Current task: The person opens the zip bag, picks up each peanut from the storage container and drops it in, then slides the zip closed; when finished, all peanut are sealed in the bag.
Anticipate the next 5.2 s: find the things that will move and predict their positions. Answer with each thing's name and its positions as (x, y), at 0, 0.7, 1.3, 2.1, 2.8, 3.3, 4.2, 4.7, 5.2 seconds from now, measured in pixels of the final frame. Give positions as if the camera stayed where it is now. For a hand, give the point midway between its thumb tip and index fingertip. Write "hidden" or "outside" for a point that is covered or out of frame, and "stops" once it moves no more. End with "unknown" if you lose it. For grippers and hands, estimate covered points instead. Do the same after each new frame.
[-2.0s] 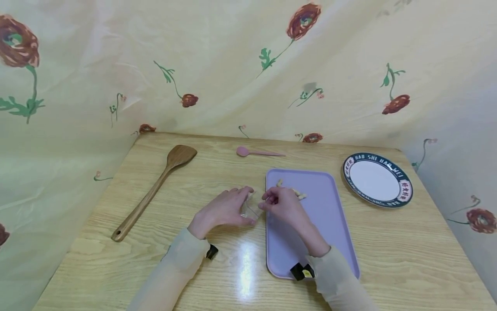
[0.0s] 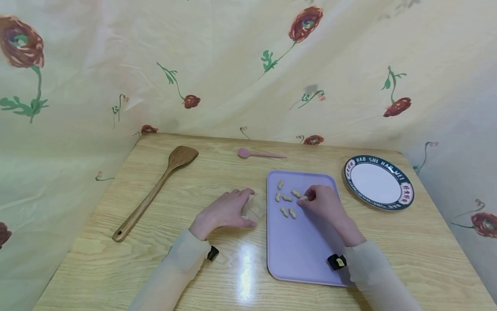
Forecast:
peanut in shell: (303, 198) (295, 191) (278, 195) (262, 207) (261, 209) hidden hidden hidden hidden
right hand: (310, 200) (304, 193) (283, 196) (268, 208) (268, 210) (268, 210) (271, 208) (295, 192) (306, 192)

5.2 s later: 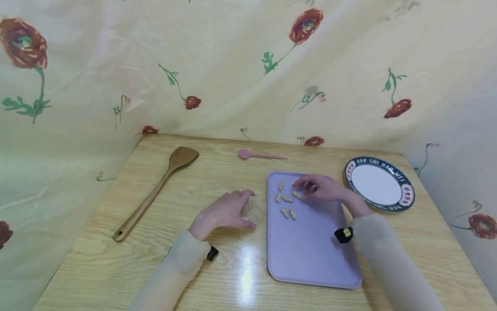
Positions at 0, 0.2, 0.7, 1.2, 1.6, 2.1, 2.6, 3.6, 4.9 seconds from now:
peanut in shell: (296, 195) (296, 195) (296, 195) (297, 193) (297, 190) (289, 190) (279, 196) (264, 207) hidden
right hand: (306, 193) (304, 195) (302, 197) (304, 195) (305, 193) (297, 193) (285, 199) (272, 209) (268, 212)

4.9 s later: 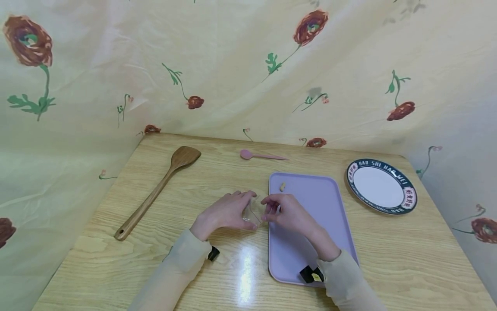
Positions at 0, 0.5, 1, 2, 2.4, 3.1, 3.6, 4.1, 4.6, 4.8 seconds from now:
peanut in shell: (294, 215) (294, 215) (294, 215) (294, 215) (294, 215) (295, 214) (297, 205) (285, 196) (275, 200) (269, 205)
right hand: (270, 213) (270, 213) (280, 203) (303, 215) (301, 216) (302, 217) (305, 207) (292, 199) (281, 203) (276, 208)

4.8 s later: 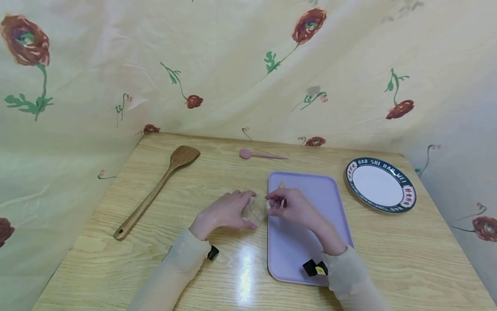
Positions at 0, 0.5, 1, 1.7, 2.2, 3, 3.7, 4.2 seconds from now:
right hand: (276, 207) (271, 211) (270, 211) (270, 212) (286, 200) (302, 195) (295, 201) (298, 198)

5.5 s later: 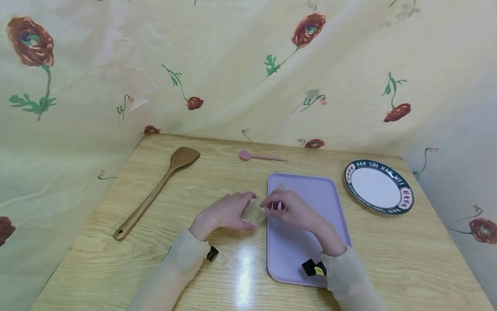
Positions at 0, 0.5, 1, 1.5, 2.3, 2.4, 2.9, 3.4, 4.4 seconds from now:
right hand: (272, 210) (269, 218) (268, 218) (268, 216) (289, 188) (292, 184) (290, 186) (289, 187) (290, 184)

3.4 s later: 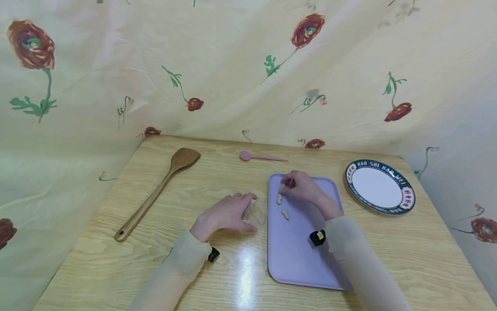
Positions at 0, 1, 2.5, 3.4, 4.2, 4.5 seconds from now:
peanut in shell: (283, 187) (284, 184) (262, 212) hidden hidden hidden
right hand: (289, 188) (291, 184) (268, 214) (269, 215) (277, 208) (286, 202)

